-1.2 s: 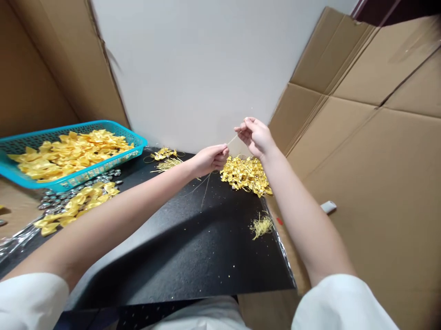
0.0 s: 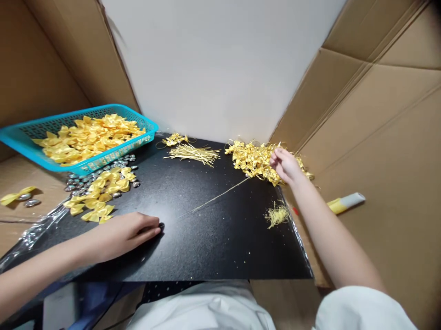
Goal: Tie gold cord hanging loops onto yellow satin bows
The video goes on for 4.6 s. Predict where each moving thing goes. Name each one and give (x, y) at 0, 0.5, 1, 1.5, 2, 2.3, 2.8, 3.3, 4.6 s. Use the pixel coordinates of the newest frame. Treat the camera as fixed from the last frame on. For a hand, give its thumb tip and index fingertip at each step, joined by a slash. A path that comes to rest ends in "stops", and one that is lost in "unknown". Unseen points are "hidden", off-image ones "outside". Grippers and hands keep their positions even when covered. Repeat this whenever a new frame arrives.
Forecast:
thin gold cord: (240, 183) (242, 193) (241, 194) (239, 195) (240, 194) (239, 195) (238, 192) (246, 193) (251, 193)
left hand: (162, 233)/(146, 243) (189, 220)/(201, 210) (185, 224)/(201, 210) (184, 224)/(199, 211) (185, 227)/(201, 209) (184, 229)/(200, 209) (181, 231)/(198, 210) (194, 218)/(210, 205) (213, 202)/(205, 203)
right hand: (270, 145)/(277, 152) (274, 160)/(281, 167) (275, 162)/(282, 168) (276, 163)/(282, 169) (276, 163)/(282, 168) (276, 163)/(282, 169) (282, 162)/(288, 167) (284, 161)/(290, 168) (300, 165)/(300, 166)

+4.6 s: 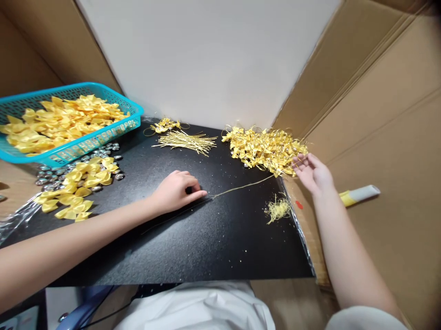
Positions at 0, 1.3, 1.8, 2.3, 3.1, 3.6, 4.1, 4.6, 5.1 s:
thin gold cord: (249, 185) (239, 184) (234, 182) (240, 185) (251, 176) (246, 167) (254, 171) (252, 172) (250, 173)
left hand: (206, 195)/(198, 196) (173, 204)/(168, 209) (150, 206)/(142, 213) unknown
right hand: (306, 153)/(307, 155) (310, 158)/(310, 158) (305, 156)/(307, 158) (304, 149)/(308, 154) (309, 148)/(313, 153) (299, 155)/(303, 162) (299, 159)/(303, 165) (294, 160)/(298, 166) (301, 160)/(304, 165)

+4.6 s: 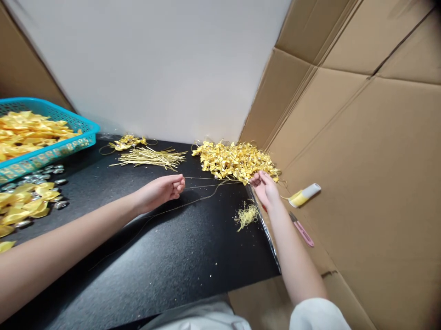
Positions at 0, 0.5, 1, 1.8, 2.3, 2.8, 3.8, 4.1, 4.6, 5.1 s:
thin gold cord: (219, 184) (219, 185) (213, 185) (213, 191) (218, 191) (217, 193) stops
left hand: (186, 177)/(180, 185) (179, 185)/(173, 192) (162, 188)/(156, 195) (150, 190)/(148, 187) (162, 235)/(179, 215) (155, 237)/(172, 214) (148, 254)/(173, 222) (152, 236)/(171, 207) (147, 234)/(164, 213) (155, 232)/(172, 211)
right hand: (257, 170)/(260, 174) (263, 168)/(265, 173) (268, 169)/(270, 173) (267, 168)/(268, 173) stops

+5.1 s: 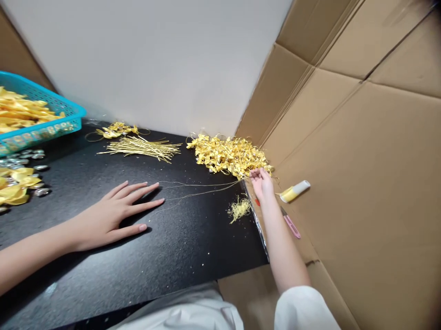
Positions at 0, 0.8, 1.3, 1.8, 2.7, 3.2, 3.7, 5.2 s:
thin gold cord: (209, 186) (210, 187) (219, 172) (189, 136) (190, 131) (178, 155) (178, 176) (176, 183)
left hand: (147, 223)/(165, 202) (140, 224)/(157, 203) (190, 151)/(196, 147) (206, 99)/(200, 109) (168, 196)/(160, 208) (155, 229)/(140, 245) (152, 206)/(165, 192) (124, 286)/(164, 238)
right hand: (259, 164)/(260, 169) (264, 164)/(266, 169) (258, 122)/(260, 127) (217, 43)/(221, 55) (224, 29)/(227, 38) (208, 65)/(211, 73) (189, 115)/(191, 119) (190, 112)/(192, 114)

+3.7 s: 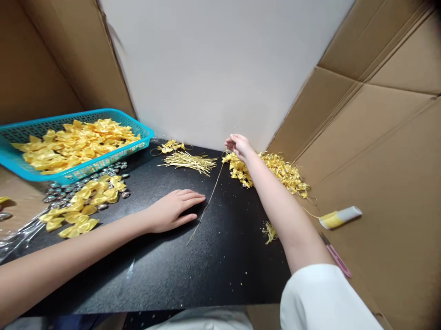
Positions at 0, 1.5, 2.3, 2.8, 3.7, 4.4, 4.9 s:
thin gold cord: (215, 188) (212, 193) (234, 163) (309, 121) (247, 148) (216, 207) (228, 203)
left hand: (197, 214)/(206, 202) (176, 286)/(207, 247) (197, 206)/(193, 181) (243, 215)/(241, 190) (232, 129)/(232, 126) (180, 213)/(185, 210) (218, 187)/(213, 175)
right hand: (228, 134)/(231, 138) (229, 130)/(231, 133) (263, 94)/(263, 97) (370, 28)/(380, 34) (277, 42)/(280, 51) (265, 163)/(267, 167) (213, 154)/(216, 158)

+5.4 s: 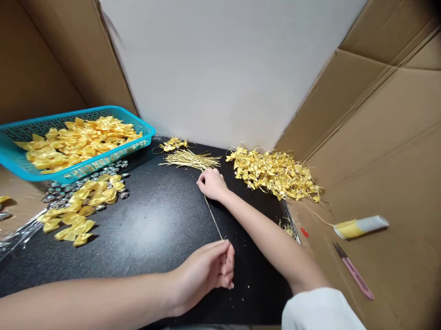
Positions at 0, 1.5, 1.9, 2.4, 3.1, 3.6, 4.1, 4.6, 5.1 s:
thin gold cord: (214, 218) (218, 216) (212, 219) (222, 201) (220, 204) stops
left hand: (235, 240)/(231, 261) (212, 202)/(224, 202) (208, 215)/(199, 240) (232, 196)/(216, 208) (230, 209)/(234, 216) (226, 207)/(224, 219) (226, 203)/(224, 213) (227, 205)/(228, 206) (228, 209)/(231, 208)
right hand: (199, 181)/(199, 186) (227, 222)/(230, 234) (236, 218)/(240, 226) (229, 202)/(234, 210) (232, 208)/(231, 215) (229, 206)/(229, 209) (225, 211)/(228, 215) stops

